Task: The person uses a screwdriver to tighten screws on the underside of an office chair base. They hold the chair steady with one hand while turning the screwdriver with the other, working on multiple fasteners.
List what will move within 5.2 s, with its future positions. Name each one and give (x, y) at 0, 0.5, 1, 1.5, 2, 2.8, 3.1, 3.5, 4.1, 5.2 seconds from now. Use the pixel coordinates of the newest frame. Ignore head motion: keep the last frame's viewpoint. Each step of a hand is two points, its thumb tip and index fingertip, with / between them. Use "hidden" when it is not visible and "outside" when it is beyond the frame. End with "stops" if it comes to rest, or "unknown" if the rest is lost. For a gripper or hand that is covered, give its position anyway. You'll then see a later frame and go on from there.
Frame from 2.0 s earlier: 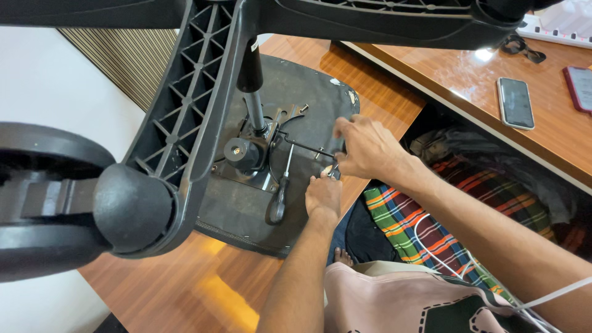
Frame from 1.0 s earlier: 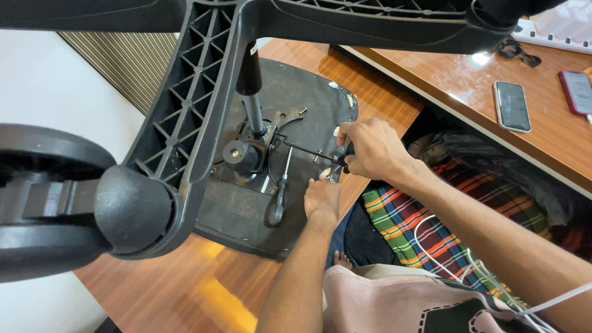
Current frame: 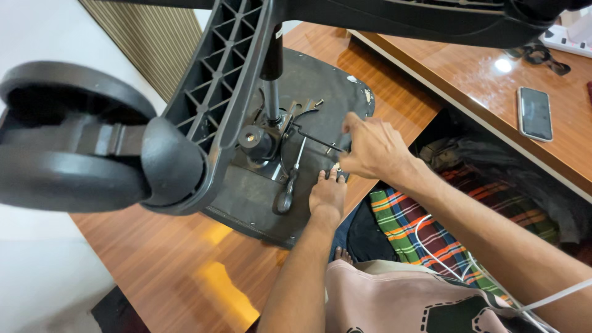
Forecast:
black-handled screwdriver: (346, 157) (348, 150) (348, 143) (352, 148) (367, 149) (365, 144) (364, 140) (357, 143) (356, 147) (355, 148)
left hand: (336, 195)/(340, 175) (334, 197)/(340, 177) (341, 202)/(342, 186) (347, 209)/(349, 201) (346, 215)/(347, 199) (343, 216)/(348, 177) (345, 218)/(346, 177) (343, 220)/(345, 175) (342, 201)/(344, 176) (342, 197)/(344, 183)
right hand: (348, 155)/(353, 132) (355, 155)/(352, 139) (352, 151)/(344, 133) (349, 153)/(346, 133) (377, 135)/(364, 125) (379, 132)/(370, 117) (367, 146)/(356, 134) (356, 139)/(348, 119) (360, 140)/(355, 124) (367, 138)/(353, 127)

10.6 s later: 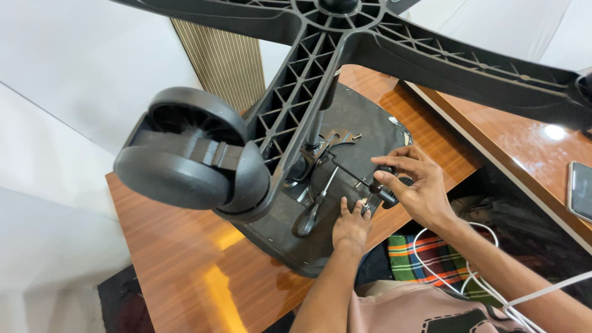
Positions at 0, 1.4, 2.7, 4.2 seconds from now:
right hand: (381, 178)/(377, 160) (391, 173)/(381, 163) (390, 171)/(385, 157) (397, 172)/(385, 156)

